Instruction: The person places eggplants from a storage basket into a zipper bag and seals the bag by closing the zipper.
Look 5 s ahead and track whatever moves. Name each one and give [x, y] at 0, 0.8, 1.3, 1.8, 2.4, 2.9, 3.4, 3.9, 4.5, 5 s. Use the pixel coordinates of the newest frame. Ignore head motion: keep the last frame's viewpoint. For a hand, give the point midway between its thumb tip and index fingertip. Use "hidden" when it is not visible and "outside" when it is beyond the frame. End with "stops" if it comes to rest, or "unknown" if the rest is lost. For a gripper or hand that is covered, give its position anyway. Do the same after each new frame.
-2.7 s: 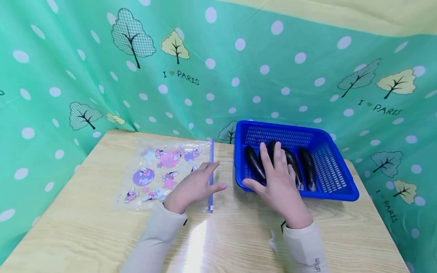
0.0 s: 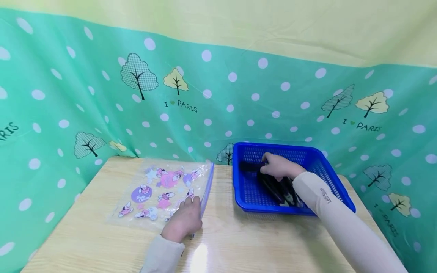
clear cartoon-print zipper bag: [163, 192] [163, 193] [159, 191] [154, 192] [152, 194] [149, 200] stops
dark purple eggplant: [255, 168] [252, 163] [250, 161] [213, 205] [196, 203] [191, 199] [184, 190] [182, 183] [177, 176] [174, 173]
left hand: [195, 215] [196, 214] [187, 206] [181, 207] [180, 215] [180, 224] [176, 225] stops
right hand: [259, 165] [251, 161] [252, 161] [214, 206] [198, 206] [192, 202] [188, 195] [183, 188] [185, 184] [185, 181]

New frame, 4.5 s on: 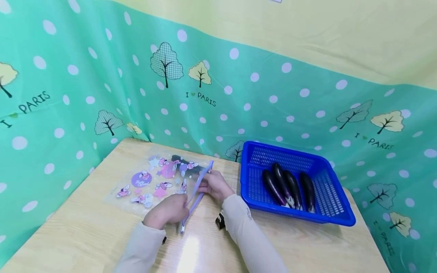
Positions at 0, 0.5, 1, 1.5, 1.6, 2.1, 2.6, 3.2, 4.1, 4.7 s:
dark purple eggplant: [274, 188] [274, 188] [274, 188] [274, 188] [274, 188] [274, 188] [273, 186] [271, 183] [265, 179] [263, 165]
right hand: [195, 174] [195, 171] [195, 171] [194, 177] [195, 179] [202, 187] [231, 171] [277, 193] [272, 186] [268, 168]

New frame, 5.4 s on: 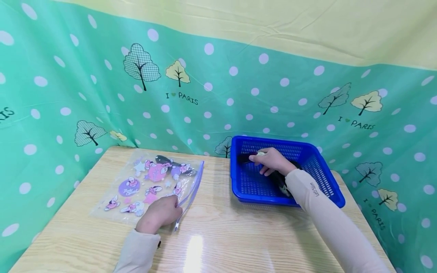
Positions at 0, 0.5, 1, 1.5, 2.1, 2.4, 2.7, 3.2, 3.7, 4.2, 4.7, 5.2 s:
dark purple eggplant: [251, 157] [251, 157] [254, 149] [253, 151] [226, 190] [203, 198] [193, 191] [185, 181] [179, 177] [178, 176] [176, 174] [173, 171]
left hand: [173, 213] [175, 210] [177, 210] [178, 206] [178, 202] [177, 204] [178, 205] [178, 205] [177, 206] [178, 206] [176, 207] [178, 209]
right hand: [250, 160] [253, 158] [256, 149] [256, 151] [229, 192] [205, 201] [193, 195] [187, 185] [186, 182] [190, 177] [191, 177] [197, 176]

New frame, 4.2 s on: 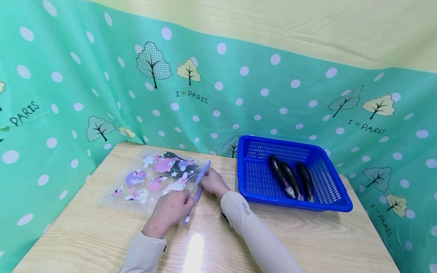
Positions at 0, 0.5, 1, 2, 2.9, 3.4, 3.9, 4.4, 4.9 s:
dark purple eggplant: [281, 175] [281, 175] [281, 175] hidden [265, 172] [261, 163] [259, 156] stops
left hand: [185, 203] [184, 204] [185, 207] [184, 213] [185, 212] stops
right hand: [197, 176] [198, 176] [203, 174] [253, 171] [279, 189] [269, 171] [260, 157] stops

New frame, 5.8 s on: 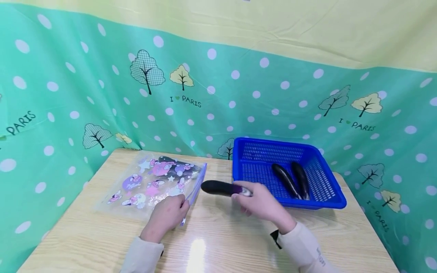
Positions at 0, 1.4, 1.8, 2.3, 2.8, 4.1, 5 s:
dark purple eggplant: [225, 189] [185, 185] [179, 182] [178, 181] [173, 180] [169, 179] [169, 179]
dark purple eggplant: [286, 180] [286, 180] [286, 180] [286, 180] [286, 180] [284, 177] [259, 165]
left hand: [182, 207] [182, 206] [181, 206] [181, 206] [179, 207] [179, 222] [180, 221]
right hand: [230, 191] [192, 191] [190, 188] [192, 191] [190, 183] [289, 188] [266, 167]

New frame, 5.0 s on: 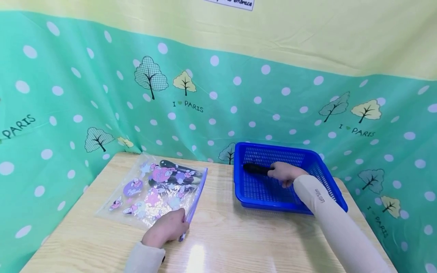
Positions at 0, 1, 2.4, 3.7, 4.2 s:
dark purple eggplant: [260, 169] [253, 163] [207, 199] [185, 198] [179, 195]
left hand: [182, 226] [182, 214] [182, 208] [183, 211] [182, 213]
right hand: [267, 171] [258, 162] [211, 201] [194, 196] [192, 200]

